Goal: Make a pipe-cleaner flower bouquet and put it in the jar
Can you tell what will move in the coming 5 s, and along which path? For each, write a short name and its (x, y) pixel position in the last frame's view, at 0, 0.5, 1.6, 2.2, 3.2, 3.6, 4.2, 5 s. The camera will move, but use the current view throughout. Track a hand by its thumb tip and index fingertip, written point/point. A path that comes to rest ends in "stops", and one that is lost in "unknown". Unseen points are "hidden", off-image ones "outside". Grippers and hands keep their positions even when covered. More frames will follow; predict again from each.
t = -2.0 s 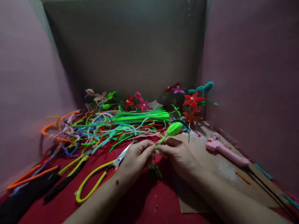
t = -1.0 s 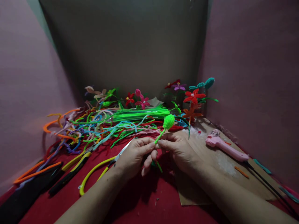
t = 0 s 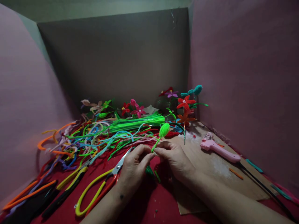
green pipe-cleaner flower bud on wire stem: (162, 135) (160, 135) (161, 135) (159, 136) (157, 137) (155, 139) (163, 133) (166, 132)
left hand: (155, 154)/(154, 155) (155, 154)/(155, 157) (158, 155)/(155, 158) (150, 147)/(148, 144) (152, 138)/(154, 141) (143, 128)/(144, 129) (137, 142)/(133, 148) (151, 152)/(156, 151)
right hand: (155, 150)/(156, 150) (153, 150)/(156, 152) (155, 150)/(158, 154) (153, 151)/(159, 155) (154, 154)/(158, 156) (151, 156)/(159, 158) (156, 146)/(160, 149) (158, 143)/(161, 154)

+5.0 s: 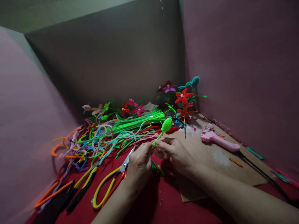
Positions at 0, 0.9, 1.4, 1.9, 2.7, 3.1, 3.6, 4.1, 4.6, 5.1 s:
left hand: (152, 150)/(157, 148) (153, 151)/(154, 158) (159, 153)/(155, 150) (152, 148)/(154, 151) (154, 149)/(156, 155) (154, 145)/(157, 151) (155, 150)/(158, 148) (151, 148)/(155, 148) (155, 148)/(154, 150) (155, 149)/(154, 152)
right hand: (157, 142)/(161, 151) (155, 150)/(154, 148) (158, 143)/(158, 143) (156, 147)/(157, 149) (156, 149)/(157, 148) (158, 146)/(157, 145) (157, 145)/(155, 143) (157, 147)/(155, 148) stops

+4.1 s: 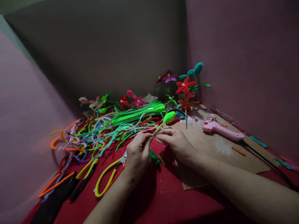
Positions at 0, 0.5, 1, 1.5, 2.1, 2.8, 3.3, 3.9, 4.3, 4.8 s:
left hand: (151, 139)/(155, 138) (155, 138)/(155, 141) (155, 139)/(155, 142) (155, 140)/(154, 141) (154, 137)/(152, 144) (158, 140)/(157, 142) (154, 140)/(157, 139) (154, 139)/(156, 140) (156, 140)/(155, 141) (156, 139)/(157, 143)
right hand: (157, 137)/(156, 138) (157, 135)/(157, 137) (157, 136)/(157, 137) (158, 135)/(156, 136) (156, 138)/(151, 133) (158, 136)/(156, 138) (157, 136)/(152, 134) (156, 137)/(154, 139) (158, 136)/(155, 140) (157, 136)/(156, 137)

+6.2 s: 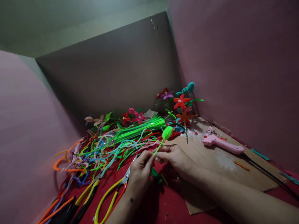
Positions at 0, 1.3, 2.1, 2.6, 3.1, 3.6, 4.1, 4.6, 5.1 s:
right hand: (155, 155)/(153, 156) (157, 153)/(159, 154) (158, 157)/(156, 157) (156, 155)/(155, 158) (156, 155)/(158, 156) (157, 150)/(158, 152) (160, 152)/(158, 152) (158, 154)/(157, 154) (159, 153)/(158, 158)

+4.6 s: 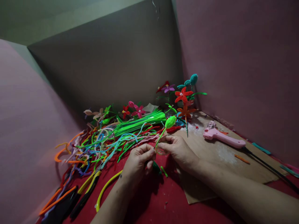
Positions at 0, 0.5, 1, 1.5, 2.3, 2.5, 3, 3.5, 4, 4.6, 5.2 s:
right hand: (158, 146)/(157, 146) (159, 146)/(158, 150) (158, 145)/(155, 146) (157, 146)/(152, 148) (156, 146)/(155, 149) (158, 145)/(158, 150) (159, 148)/(158, 150) (159, 147)/(160, 152) (160, 146)/(162, 152) (158, 148)/(158, 153) (158, 146)/(158, 153)

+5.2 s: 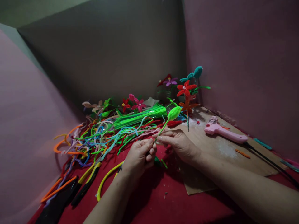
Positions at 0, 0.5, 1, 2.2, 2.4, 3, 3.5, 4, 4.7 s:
green pipe-cleaner flower bud on wire stem: (170, 118) (171, 123) (167, 118) (169, 116) (169, 117) (165, 116) (164, 117) (163, 114) (182, 114)
small clear tape roll: (161, 142) (161, 142) hidden hidden (165, 139) (164, 143) hidden hidden (179, 140)
left hand: (155, 139)/(155, 149) (155, 142)/(154, 148) (155, 141)/(155, 148) (158, 141)/(163, 150) (150, 134)/(158, 146) (160, 143)/(159, 148) (159, 143)/(160, 148) (156, 142)/(158, 146) (147, 134)/(155, 139)
right hand: (159, 139)/(159, 146) (160, 139)/(164, 148) (158, 139)/(161, 147) (160, 135)/(162, 141) (161, 133)/(167, 142) (160, 136)/(163, 143) (158, 137)/(161, 142) (160, 134)/(162, 142) (171, 129)/(172, 133)

